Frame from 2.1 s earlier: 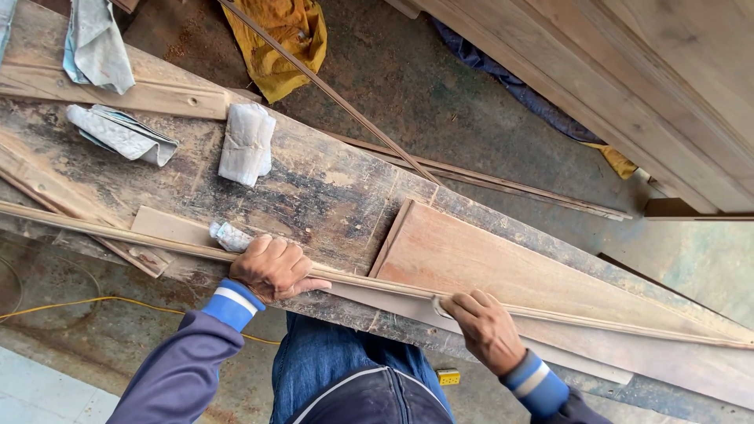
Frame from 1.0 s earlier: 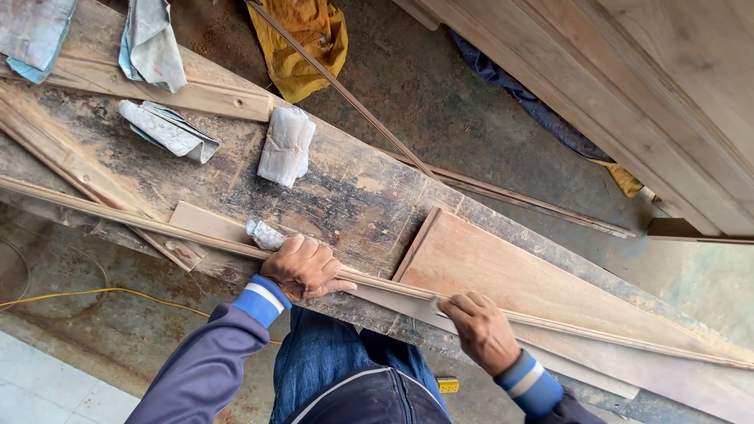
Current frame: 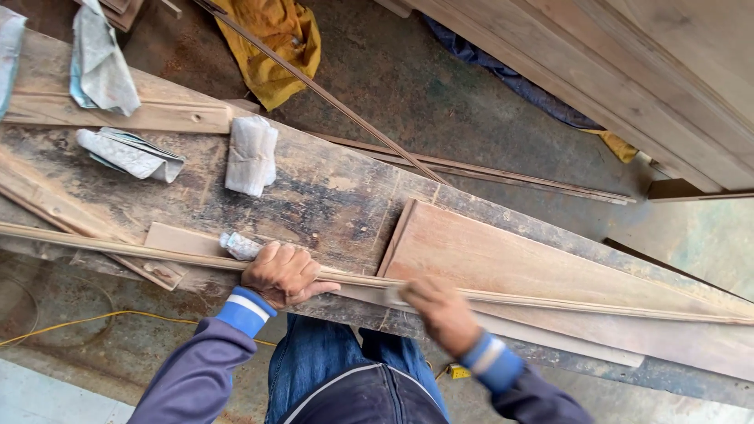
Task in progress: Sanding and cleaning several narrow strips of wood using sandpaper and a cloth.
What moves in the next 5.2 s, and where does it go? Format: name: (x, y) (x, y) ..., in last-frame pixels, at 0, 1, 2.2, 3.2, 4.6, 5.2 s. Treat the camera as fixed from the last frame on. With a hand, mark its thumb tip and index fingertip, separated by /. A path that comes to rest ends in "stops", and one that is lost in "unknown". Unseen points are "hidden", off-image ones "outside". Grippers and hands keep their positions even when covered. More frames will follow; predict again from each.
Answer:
long narrow wooden strips: (353, 279) (356, 277) (356, 276) (370, 280) (353, 283) (344, 279)
small folded sandpaper piece: (395, 296) (375, 288) (468, 297) (490, 297) (445, 297) (395, 286)
rolled white-blue sanding cloth: (240, 246) (240, 242) (236, 244) (240, 247) (234, 246) (226, 239)
right hand: (422, 303)/(402, 290) (403, 293)/(384, 285) (481, 303)/(465, 292) (487, 308)/(485, 300) (444, 299)/(457, 303) (399, 288)/(409, 291)

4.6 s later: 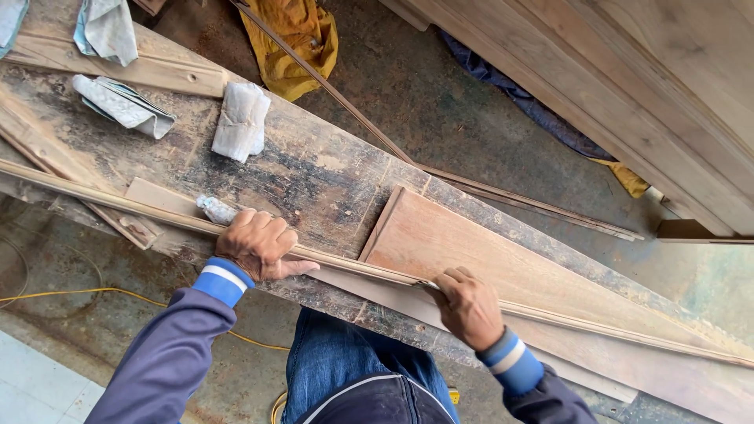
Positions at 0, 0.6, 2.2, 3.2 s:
long narrow wooden strips: (336, 263) (326, 255) (486, 312) hidden
small folded sandpaper piece: (429, 286) (378, 270) (544, 321) (691, 354)
rolled white-blue sanding cloth: (218, 210) (211, 201) (443, 272) hidden
left hand: (316, 266)/(278, 249) (310, 259)/(273, 240) (472, 324)/(481, 299) unknown
right hand: (428, 288)/(440, 294) (382, 272)/(391, 276) (537, 327)/(558, 321) (688, 356)/(679, 353)

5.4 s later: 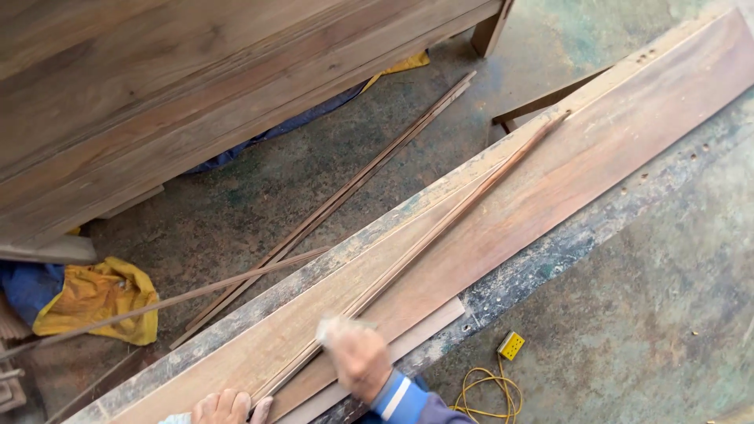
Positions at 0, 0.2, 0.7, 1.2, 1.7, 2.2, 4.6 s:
long narrow wooden strips: (297, 363) (318, 345) (309, 362) (292, 378) (264, 385) (257, 387) (328, 350)
small folded sandpaper piece: (329, 331) (423, 233) (444, 227) (410, 255) (377, 267) (354, 288) (381, 275)
rolled white-blue sanding cloth: (178, 419) outside outside outside outside outside (198, 423)
left hand: (271, 396)/(248, 402) (275, 398)/(253, 405) (281, 403)/(256, 411) (281, 402)/(254, 412) (257, 405)/(233, 413) (247, 411)/(225, 417) (280, 400)/(263, 396)
right hand: (354, 312)/(349, 300) (408, 253)/(403, 251) (422, 248)/(422, 258) (397, 276)/(396, 282) (372, 269)/(374, 285) (344, 285)/(346, 305) (395, 279)/(385, 266)

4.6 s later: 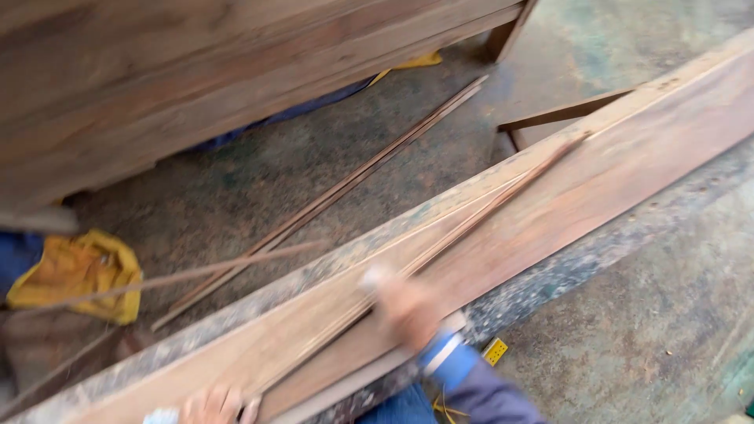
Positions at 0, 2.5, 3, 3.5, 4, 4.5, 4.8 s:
long narrow wooden strips: (309, 350) hidden hidden hidden (251, 408) (246, 410) (253, 407)
small folded sandpaper piece: (375, 280) (433, 245) (401, 267) (360, 315) (285, 370) (380, 289) (366, 328)
rolled white-blue sanding cloth: (163, 417) hidden hidden hidden outside outside outside
right hand: (390, 287)/(380, 272) (442, 239)/(436, 226) (426, 261)/(419, 247) (388, 312)/(380, 297) (300, 375)/(283, 364) (395, 294)/(378, 282) (389, 322)/(354, 323)

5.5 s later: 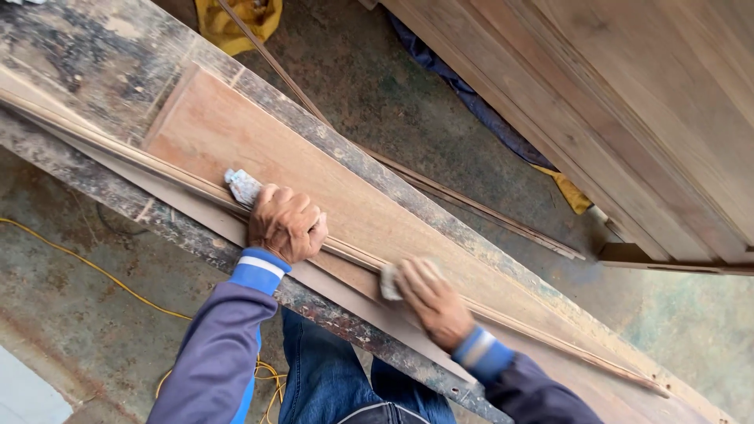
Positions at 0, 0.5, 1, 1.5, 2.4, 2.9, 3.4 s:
small folded sandpaper piece: (394, 281) (395, 284) (453, 311) (451, 309) (478, 306) (438, 302) (382, 279)
left hand: (322, 212)/(310, 220) (320, 213)/(308, 221) (319, 212)/(304, 222) (316, 213)/(301, 222) (323, 228)/(303, 222) (322, 249)/(293, 226) (328, 248)/(298, 226)
right hand: (415, 298)/(402, 270) (420, 298)/(401, 271) (478, 321)/(456, 299) (475, 329)/(459, 300) (478, 318)/(477, 302) (451, 313)/(450, 294) (403, 293)/(397, 271)

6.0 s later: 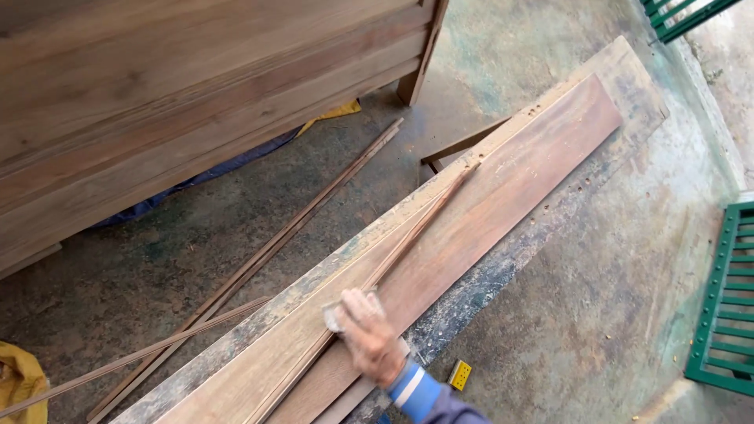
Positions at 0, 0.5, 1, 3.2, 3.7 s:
long narrow wooden strips: hidden hidden outside (286, 381) hidden
small folded sandpaper piece: (335, 317) (374, 272) outside (351, 309) (360, 276)
right hand: (352, 308)/(343, 294) (384, 277)/(373, 266) outside (353, 321)/(355, 308) (350, 299)/(348, 294)

